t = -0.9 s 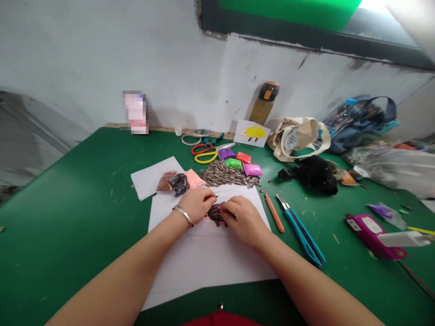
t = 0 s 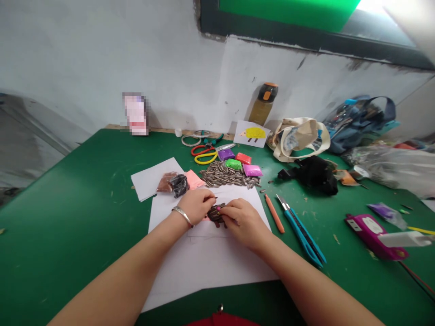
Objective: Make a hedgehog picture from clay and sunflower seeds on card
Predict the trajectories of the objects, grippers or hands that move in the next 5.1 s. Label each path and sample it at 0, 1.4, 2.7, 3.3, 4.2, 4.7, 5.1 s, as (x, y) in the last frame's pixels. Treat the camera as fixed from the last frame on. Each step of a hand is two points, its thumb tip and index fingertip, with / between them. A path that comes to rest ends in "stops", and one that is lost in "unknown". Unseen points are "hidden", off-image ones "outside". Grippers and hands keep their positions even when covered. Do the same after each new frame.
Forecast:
brown clay packet: (165, 183) (165, 183) (165, 183) (169, 180) (173, 176) (171, 178) (169, 180)
left hand: (214, 199)/(216, 205) (213, 200)/(215, 205) (199, 182)/(201, 185) (187, 180)/(183, 184) (173, 175)/(173, 174) (172, 169)/(176, 169) (187, 173)/(191, 173)
right hand: (224, 214)/(219, 219) (223, 214)/(219, 219) (243, 192)/(238, 193) (247, 191)/(239, 186) (246, 188)/(239, 187) (246, 170)/(247, 169) (254, 171)/(251, 171)

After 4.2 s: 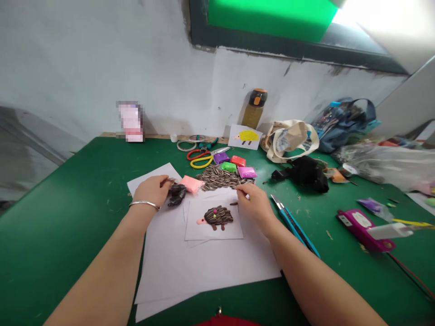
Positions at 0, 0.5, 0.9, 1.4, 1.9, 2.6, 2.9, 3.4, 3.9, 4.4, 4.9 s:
magenta clay packet: (247, 172) (240, 170) (242, 169) (209, 189) (209, 192) (211, 195) (219, 186) (219, 188) (219, 189) (221, 186) (222, 185)
brown clay packet: (170, 182) (168, 184) (166, 186) (163, 188) stops
left hand: (170, 181)/(170, 180) (169, 175)/(172, 175) (183, 178)/(187, 178) (216, 196)/(208, 174) (213, 197)/(213, 185) (216, 201)/(218, 192) (215, 195)/(211, 176) (219, 197)/(220, 182) (219, 197)/(222, 183) (224, 194)/(226, 179) (220, 194)/(223, 182)
right hand: (241, 191)/(235, 190) (241, 173)/(242, 172) (249, 174)/(246, 174) (226, 185)/(225, 188) (223, 193)/(222, 195) (224, 195)/(223, 202) (226, 190)/(229, 198) (221, 192)/(218, 197) (222, 194)/(219, 201) (225, 189)/(221, 194) (223, 189)/(221, 196)

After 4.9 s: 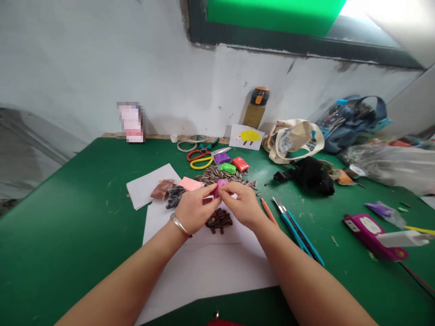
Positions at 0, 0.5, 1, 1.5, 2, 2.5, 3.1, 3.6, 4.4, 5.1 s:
magenta clay packet: (220, 187) (219, 187) (218, 189) (216, 192) (211, 190) (214, 192) (215, 193) (214, 191) (213, 195) (213, 198)
left hand: (218, 197)/(222, 184) (213, 197)/(218, 188) (211, 199)/(212, 205) (211, 200)/(212, 206) (211, 200)/(216, 207) (212, 200)/(216, 209) (212, 201)/(216, 209) (211, 206)/(211, 213) (213, 209)/(210, 218) (214, 199)/(216, 187)
right hand: (222, 192)/(219, 199) (220, 195)/(219, 204) (220, 197)/(219, 203) (221, 199)/(221, 203) (217, 203)/(216, 208) (220, 202)/(219, 207) (222, 203)/(221, 208) (219, 204)/(219, 213) (221, 207)/(222, 213) (225, 204)/(226, 209)

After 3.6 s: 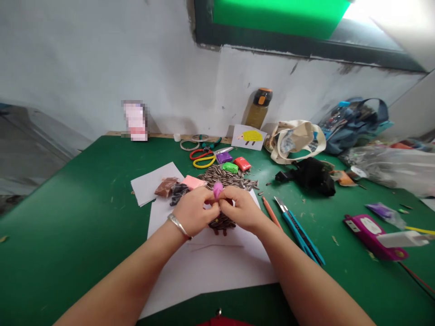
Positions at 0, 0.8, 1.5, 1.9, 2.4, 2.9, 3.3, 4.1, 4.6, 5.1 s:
magenta clay packet: (217, 189) (217, 193) (217, 195) (215, 196) (214, 194) (215, 196) (210, 191) stops
left hand: (215, 203)/(214, 210) (216, 207)/(214, 216) (218, 196)/(220, 185) (223, 208)/(222, 181) (221, 201)/(219, 183) (218, 201)/(220, 185) (214, 198)/(212, 182) (212, 196)/(209, 183) stops
right hand: (223, 202)/(222, 210) (224, 205)/(225, 211) (228, 202)/(230, 207) (228, 199)/(229, 202) (225, 197)/(222, 199) (222, 199)/(219, 198) (227, 190)/(228, 193) (233, 185)/(233, 188) (231, 186)/(232, 190) (227, 193)/(225, 191)

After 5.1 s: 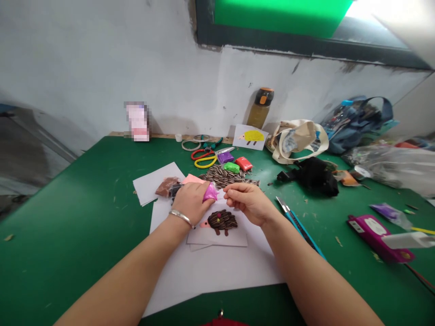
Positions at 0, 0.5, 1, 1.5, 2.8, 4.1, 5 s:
left hand: (213, 198)/(210, 184) (217, 195)/(213, 179) (220, 198)/(218, 181) (221, 201)/(220, 184) (218, 195)/(214, 183) (215, 192)/(215, 188) (215, 191)/(215, 188)
right hand: (229, 192)/(227, 190) (229, 191)/(227, 187) (227, 195)/(223, 191) (225, 198)/(221, 199) (231, 188)/(230, 194) (227, 196)/(228, 194) (227, 197)/(225, 196)

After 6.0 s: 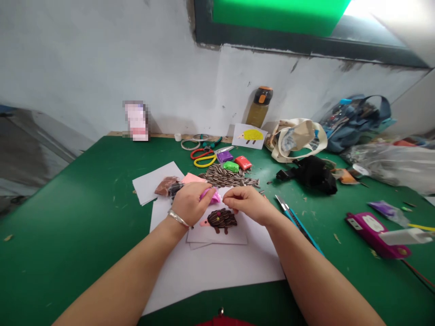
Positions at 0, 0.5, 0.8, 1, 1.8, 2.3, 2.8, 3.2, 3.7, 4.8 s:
green clay packet: (232, 166) (232, 166) (232, 166) (232, 166) (232, 166) (232, 166) (232, 166) (232, 166) (232, 166) (222, 180)
small magenta clay piece: (224, 200) (225, 210) (220, 213) stops
left hand: (214, 190)/(214, 189) (214, 190)/(215, 191) (214, 190)/(215, 190) (214, 190)/(215, 191) (212, 191)/(213, 191) (210, 190)/(211, 193) (209, 189)/(211, 189) (211, 191)/(211, 192) (214, 193)/(210, 194) (219, 189)/(215, 172)
right hand: (226, 201)/(226, 207) (230, 210)/(225, 216) (228, 212)/(220, 218) (232, 211)/(223, 215) (235, 211)/(222, 212) (236, 212)/(221, 211) (237, 213)/(221, 212) (238, 205)/(228, 204) (238, 187)/(230, 186) (225, 190)/(223, 176)

